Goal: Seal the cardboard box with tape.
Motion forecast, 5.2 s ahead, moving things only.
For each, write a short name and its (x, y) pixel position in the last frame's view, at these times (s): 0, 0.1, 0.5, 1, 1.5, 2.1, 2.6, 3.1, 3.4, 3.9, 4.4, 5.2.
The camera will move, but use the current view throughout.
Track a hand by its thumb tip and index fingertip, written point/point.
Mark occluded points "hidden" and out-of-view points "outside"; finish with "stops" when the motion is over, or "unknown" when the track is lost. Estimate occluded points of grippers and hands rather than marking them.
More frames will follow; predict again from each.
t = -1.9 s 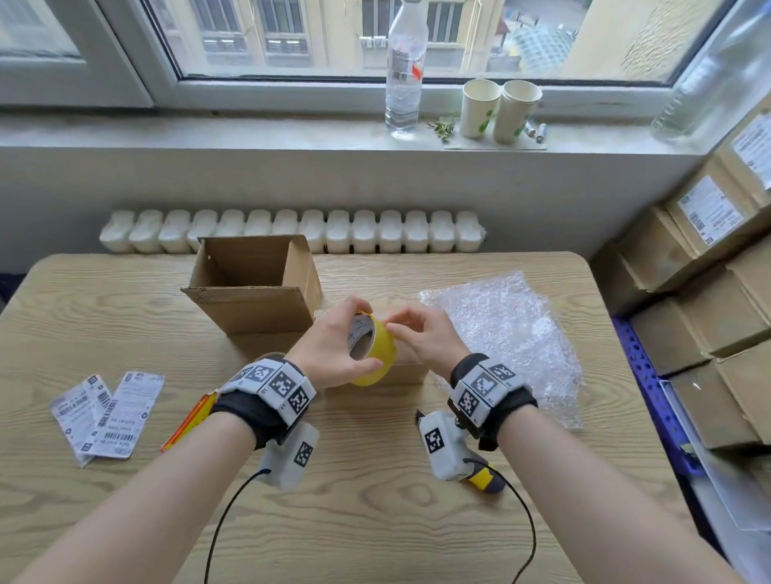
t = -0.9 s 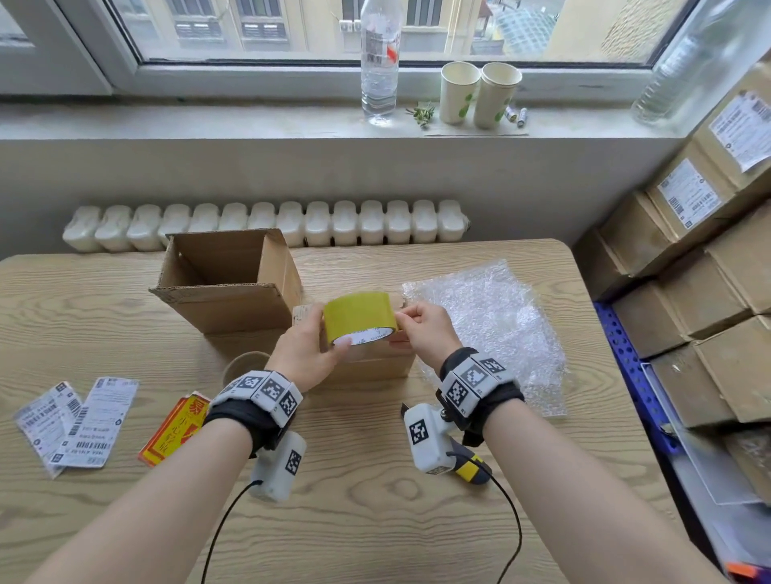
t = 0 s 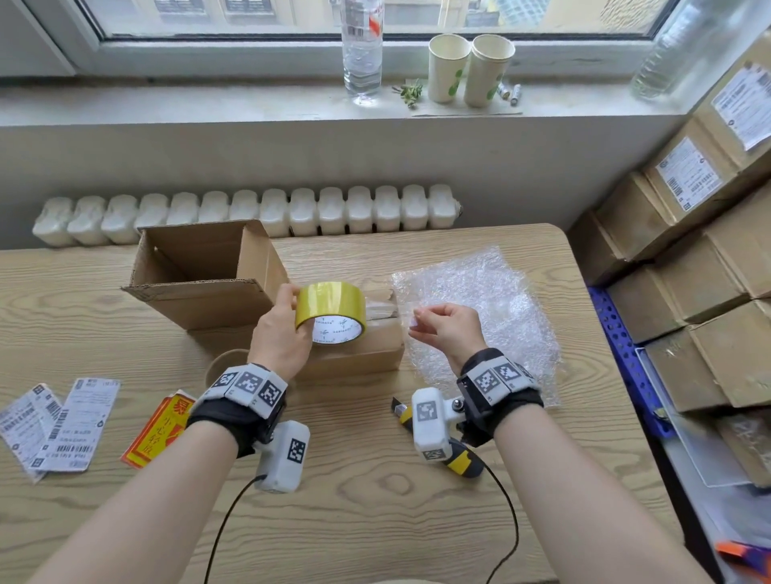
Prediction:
yellow tape roll: (331, 312) (332, 311) (345, 313) (345, 316) (389, 321) (385, 325) (342, 317) (337, 309) (338, 305) (329, 310) (291, 321) (298, 331)
small closed cardboard box: (352, 337) (352, 337) (352, 337) (352, 337) (352, 337) (352, 337) (352, 337) (352, 337) (367, 330) stops
left hand: (311, 314)/(306, 293) (314, 312)/(309, 292) (328, 325)/(319, 301) (335, 329)/(320, 307) (388, 340)/(376, 298) (398, 326)/(362, 328) (366, 308)/(352, 310) (361, 302)/(360, 284) (370, 316)/(357, 284) (354, 300)/(353, 289) (320, 297)/(313, 299) (314, 305)/(310, 311)
right hand: (414, 313)/(417, 316) (415, 314)/(418, 317) (405, 321)/(405, 325) (395, 307)/(393, 298) (389, 362)/(420, 292) (385, 363)/(419, 294) (385, 358)/(414, 294) (386, 358)/(415, 293) (367, 359)/(382, 297) (363, 373)/(376, 307) (365, 356)/(372, 296) (311, 367)/(319, 309)

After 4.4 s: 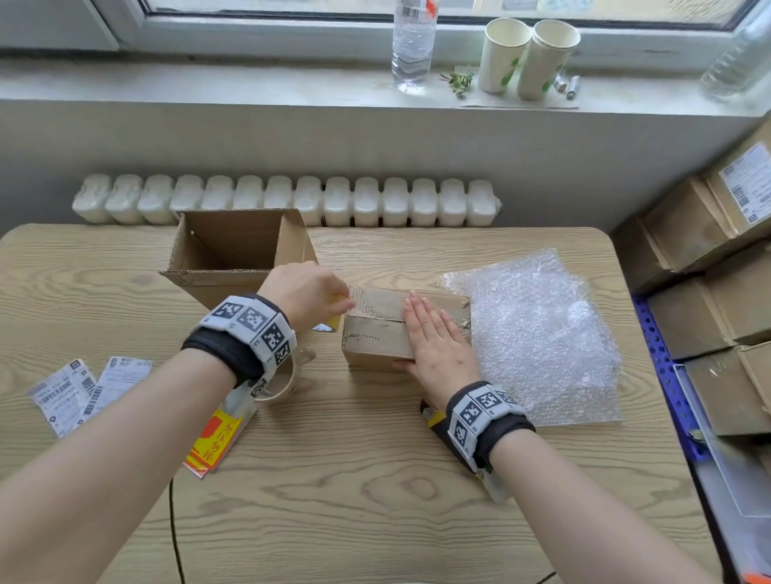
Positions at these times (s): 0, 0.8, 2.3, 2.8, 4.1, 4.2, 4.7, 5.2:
yellow tape roll: (326, 317) (331, 327) (325, 319) (350, 370) (359, 434) stops
small closed cardboard box: (402, 328) (401, 323) (404, 333) (419, 315) (410, 331) stops
black and yellow utility knife: (442, 431) hidden hidden hidden (454, 436) (453, 437) (454, 431) (408, 433)
left hand: (358, 295)/(349, 295) (350, 302)/(343, 306) (339, 314)/(343, 295) (378, 367)/(350, 338) (376, 398)/(375, 394) (376, 398)/(374, 395) (376, 397)/(373, 392) (375, 400)/(373, 402)
right hand: (398, 357)/(410, 296) (343, 365)/(354, 306) (338, 343)/(341, 291) (388, 374)/(362, 331) (442, 446)/(462, 418) (443, 450)/(461, 422) (442, 440)/(448, 421) (391, 420)/(402, 421)

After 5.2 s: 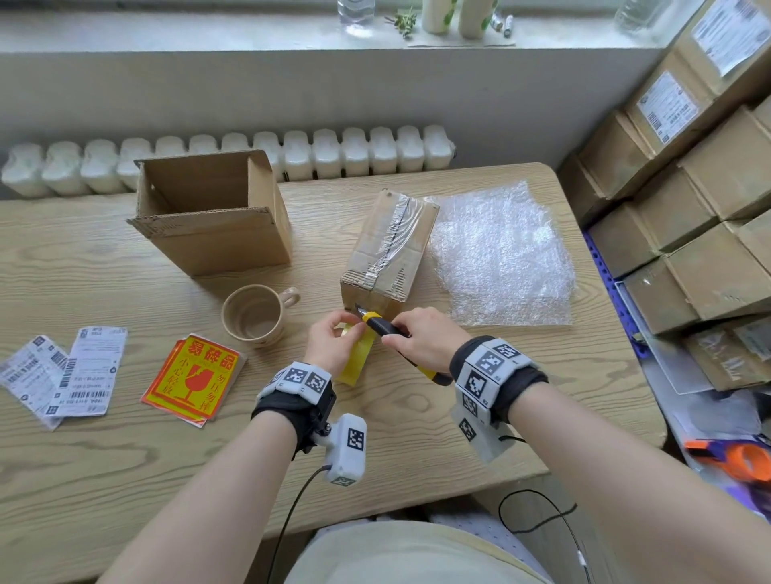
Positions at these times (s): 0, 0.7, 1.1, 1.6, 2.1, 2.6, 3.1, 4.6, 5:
yellow tape roll: (355, 353) (341, 362) (335, 371) (330, 366) (330, 365) (354, 359) (370, 357) (330, 316) (332, 319)
black and yellow utility knife: (400, 342) (423, 357) (414, 361) stops
left hand: (365, 325)/(363, 325) (350, 329)/(348, 332) (340, 338)/(338, 340) (336, 330)/(334, 334) (336, 331)/(334, 335) (355, 338)/(366, 328) (386, 358)/(374, 311) (358, 294)/(339, 311) (360, 296)/(330, 315)
right hand: (383, 335)/(392, 338) (413, 360)/(427, 354) (419, 364)/(418, 349) (376, 290)/(378, 281) (372, 308)/(363, 261) (419, 300)/(379, 275) (381, 316)/(385, 321) (439, 280)/(446, 295) (412, 276)/(442, 299)

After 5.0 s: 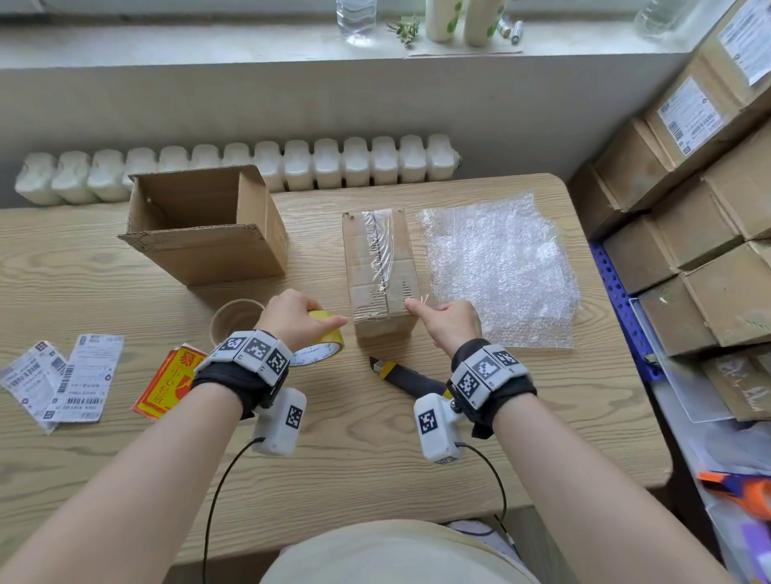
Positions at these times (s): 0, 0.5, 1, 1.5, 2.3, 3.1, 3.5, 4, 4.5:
yellow tape roll: (317, 338) (308, 333) (310, 331) (306, 341) (302, 345) (304, 345) (312, 339) (315, 347) (319, 349)
black and yellow utility knife: (412, 382) (412, 382) (412, 382) (412, 382) (407, 383) (354, 381) (353, 373) (388, 404) (409, 394)
left hand: (346, 315)/(316, 333) (315, 319)/(319, 329) (328, 316)/(303, 327) (331, 325)/(327, 314) (328, 312)/(325, 314) (326, 312)/(323, 318) (325, 315)/(322, 320) stops
right hand: (399, 296)/(431, 321) (354, 354)/(350, 287) (381, 357)/(359, 297) (388, 376)/(381, 327) (412, 396)/(415, 378) (343, 368)/(342, 373) (341, 348)/(343, 372) (372, 400)/(389, 396) (418, 403)/(411, 381)

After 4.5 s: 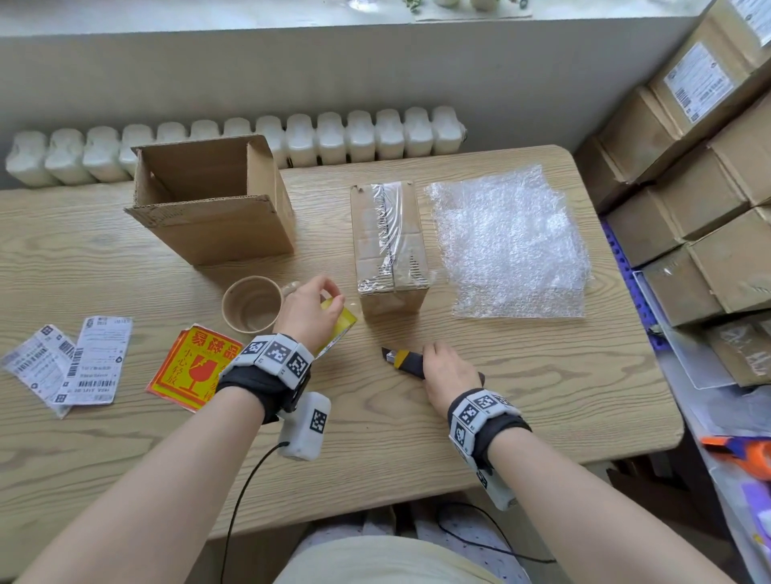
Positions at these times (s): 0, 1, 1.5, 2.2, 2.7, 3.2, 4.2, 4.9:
yellow tape roll: (336, 323) (333, 346) (350, 355) (348, 377) (372, 377) stops
left hand: (342, 294)/(338, 297) (333, 321)/(328, 324) (355, 341)/(345, 338) (377, 373)/(368, 354) (382, 318)/(359, 282) (392, 325)/(372, 268) (385, 312)/(381, 310) (374, 306)/(370, 275)
right hand: (435, 375)/(426, 354) (431, 283)/(387, 260) (444, 300)/(410, 252) (449, 306)/(433, 254) (436, 312)/(434, 255) (439, 295)/(441, 269) (438, 290)/(440, 285) (432, 288)/(418, 266)

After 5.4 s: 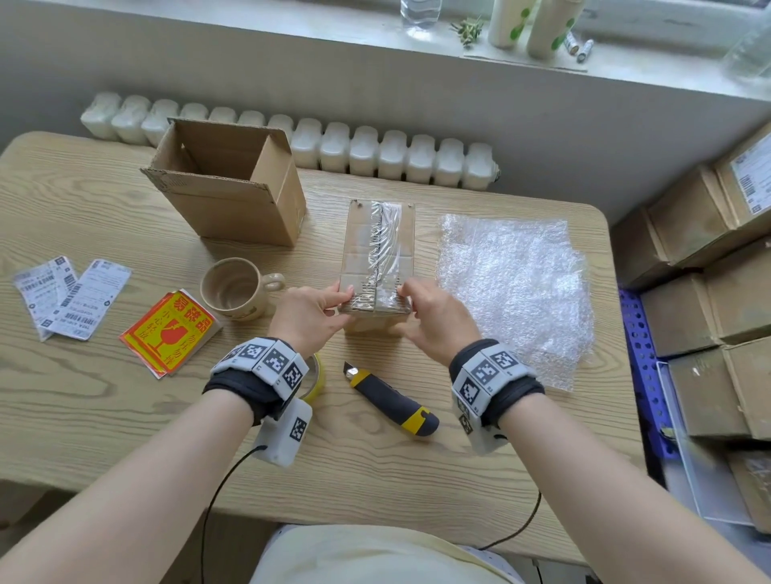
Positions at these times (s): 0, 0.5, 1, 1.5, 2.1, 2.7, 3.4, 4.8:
yellow tape roll: (302, 377) (302, 377) (302, 377) (283, 372) (273, 340) (302, 248) (310, 218) (273, 265)
small closed cardboard box: (378, 264) (381, 265) (369, 281) (370, 291) stops
black and yellow utility knife: (392, 401) (392, 401) (392, 401) (380, 393) (430, 384) (431, 314) (419, 317) hidden
left hand: (352, 319)/(350, 287) (354, 323)/(349, 289) (337, 331)/(338, 304) (319, 401)/(330, 362) (296, 353)/(303, 328) (312, 265)/(316, 241) (327, 239)/(335, 209) (326, 256)/(310, 237)
right hand: (387, 327)/(402, 301) (382, 318)/(401, 293) (394, 341)/(389, 318) (374, 405)/(391, 374) (426, 397)/(443, 384) (423, 325)/(442, 317) (371, 223)/(375, 216) (353, 242)/(350, 240)

